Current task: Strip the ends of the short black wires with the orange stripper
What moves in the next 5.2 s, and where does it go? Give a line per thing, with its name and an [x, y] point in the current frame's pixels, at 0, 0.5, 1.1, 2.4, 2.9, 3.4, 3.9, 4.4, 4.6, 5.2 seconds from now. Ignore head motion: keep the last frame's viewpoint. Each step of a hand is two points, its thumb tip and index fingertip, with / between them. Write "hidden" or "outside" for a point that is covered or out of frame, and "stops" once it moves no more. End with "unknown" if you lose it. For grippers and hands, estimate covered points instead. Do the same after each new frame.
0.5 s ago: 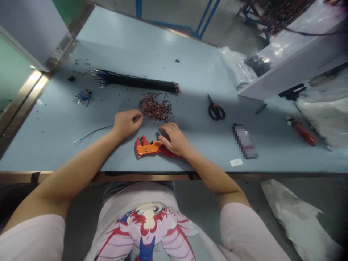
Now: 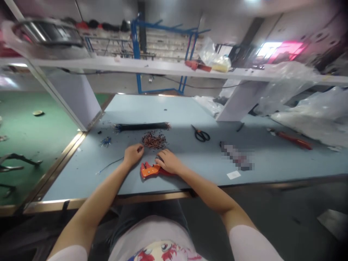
orange and red wire stripper: [155, 171] [155, 171] [155, 171] [155, 171] [155, 171] [155, 171] [155, 169] [158, 149] [156, 154] [158, 155]
short black wire with blue tip: [121, 159] [120, 160] [120, 159] hidden [127, 157] [122, 158] [119, 159] [123, 159] [124, 160] [129, 161]
right hand: [155, 160]/[157, 158] [162, 154]/[161, 155] [163, 152]/[163, 157] [181, 175]/[168, 173] unknown

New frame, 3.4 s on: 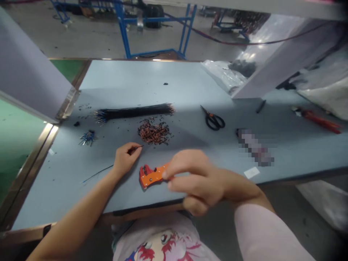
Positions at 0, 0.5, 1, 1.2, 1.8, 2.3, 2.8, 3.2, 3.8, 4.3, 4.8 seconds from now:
orange and red wire stripper: [156, 175] [156, 171] [160, 151] [157, 157] [159, 159] [159, 160] [159, 160] [159, 159] [164, 149] [163, 150] [162, 151]
short black wire with blue tip: [111, 166] [105, 172] [111, 172] [113, 171] [121, 171] [122, 172] [123, 172] [121, 172] [118, 172] [122, 156] [98, 161]
left hand: [140, 149]/[140, 149] [131, 144]/[134, 143] [135, 148]/[137, 149] [139, 150]/[141, 153] [150, 157]/[153, 158] [152, 162]/[157, 161] [153, 162]/[157, 161] [153, 161]/[158, 157] [149, 154]/[152, 154] [128, 139]/[128, 139] [129, 146]/[130, 150]
right hand: [169, 182]/[164, 177] [159, 177]/[157, 164] [159, 160]/[154, 156] [160, 159]/[152, 163] [163, 161]/[156, 167] [163, 162]/[157, 171] [162, 160]/[158, 171] [161, 159]/[159, 170] [165, 148]/[161, 157] [164, 148]/[159, 157] [164, 148]/[156, 156]

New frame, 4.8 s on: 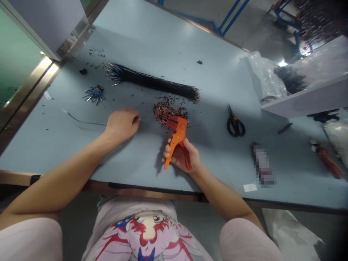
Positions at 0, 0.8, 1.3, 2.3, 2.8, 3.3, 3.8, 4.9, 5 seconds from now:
orange and red wire stripper: [178, 138] [178, 141] [176, 142] [174, 144] [175, 146] [178, 148] [179, 149] [184, 139] [181, 140]
short black wire with blue tip: [104, 125] [116, 136] [116, 126] [118, 126] [119, 126] [123, 128] [123, 127] [121, 122] [121, 122]
left hand: [141, 120]/[141, 124] [149, 120]/[152, 116] [150, 127]/[153, 127] [152, 130]/[155, 131] [154, 131]/[156, 133] [156, 134]/[157, 137] [155, 136]/[158, 140] [150, 123]/[153, 124] [149, 124]/[153, 125]
right hand: [182, 137]/[170, 142] [180, 150]/[167, 147] [177, 152]/[165, 148] [176, 153]/[164, 152] [175, 153]/[167, 156] [171, 159]/[171, 162] [173, 159]/[173, 164] [185, 147]/[176, 147] [181, 151]/[172, 149]

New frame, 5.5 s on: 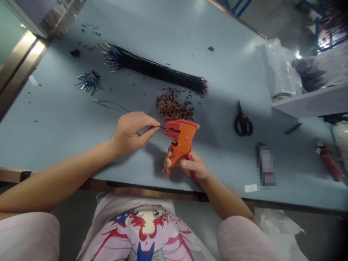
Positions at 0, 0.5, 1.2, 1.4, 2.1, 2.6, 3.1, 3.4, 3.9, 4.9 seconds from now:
short black wire with blue tip: [129, 112] [126, 113] [120, 117] [120, 117] [117, 120] [113, 118] [114, 117] [118, 118] [121, 123] [121, 123]
left hand: [158, 127]/[159, 128] [158, 129]/[159, 130] [157, 131]/[158, 132] [157, 131]/[159, 133] [156, 133]/[160, 133] [152, 117]/[154, 118] [153, 118]/[153, 119] [156, 124]/[158, 125] [158, 129]/[159, 130] [156, 129]/[159, 133]

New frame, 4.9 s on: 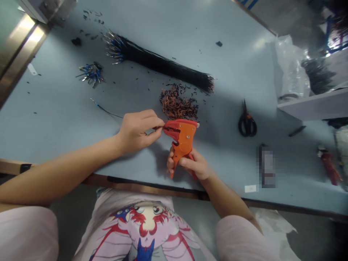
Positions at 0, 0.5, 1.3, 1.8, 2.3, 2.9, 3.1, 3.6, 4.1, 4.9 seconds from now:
orange and red wire stripper: [183, 145] [183, 145] [195, 141] [192, 141] [191, 140] [190, 138] [166, 149] [168, 152] stops
short black wire with blue tip: [124, 118] [124, 117] [127, 119] [123, 112] [119, 115] [128, 111] [127, 111] [150, 149] [166, 154] [163, 155]
left hand: [160, 126]/[163, 130] [159, 128]/[160, 131] [158, 124]/[156, 130] [155, 119]/[156, 123] [157, 120]/[155, 121] [146, 108]/[147, 108] [144, 108]/[146, 109] [169, 147]/[173, 149] [174, 153]/[179, 156] [172, 154]/[179, 160]
right hand: [180, 161]/[171, 156] [180, 157]/[172, 156] [196, 149]/[188, 153] [192, 153]/[177, 146] [189, 150]/[178, 142] [183, 153]/[181, 138] [169, 156]/[169, 140] [172, 161]/[174, 146] [199, 152]/[195, 153] [198, 158]/[192, 159]

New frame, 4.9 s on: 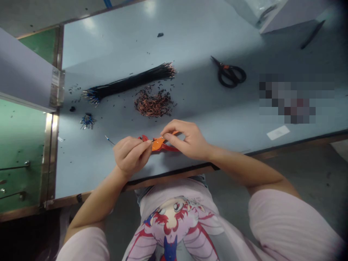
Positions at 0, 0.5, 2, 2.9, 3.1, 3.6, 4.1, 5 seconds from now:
orange and red wire stripper: [162, 144] [162, 144] [158, 146] [164, 131] [162, 130] [164, 125] [164, 127] [163, 134]
short black wire with blue tip: [136, 146] [142, 135] [110, 119] [114, 121] [119, 123] [123, 131] [133, 141] [129, 144]
left hand: [150, 143]/[151, 144] [148, 135]/[149, 136] [110, 115]/[115, 117] [118, 118]/[122, 119] [123, 118]/[126, 119] [134, 124]/[137, 124] [148, 133]/[151, 133] [152, 137]/[158, 136]
right hand: [166, 134]/[161, 138] [169, 124]/[167, 127] [163, 154]/[158, 140] [166, 133]/[158, 130] [170, 138]/[157, 130] [171, 135]/[159, 128] [168, 136]/[158, 132] [166, 143]/[159, 142]

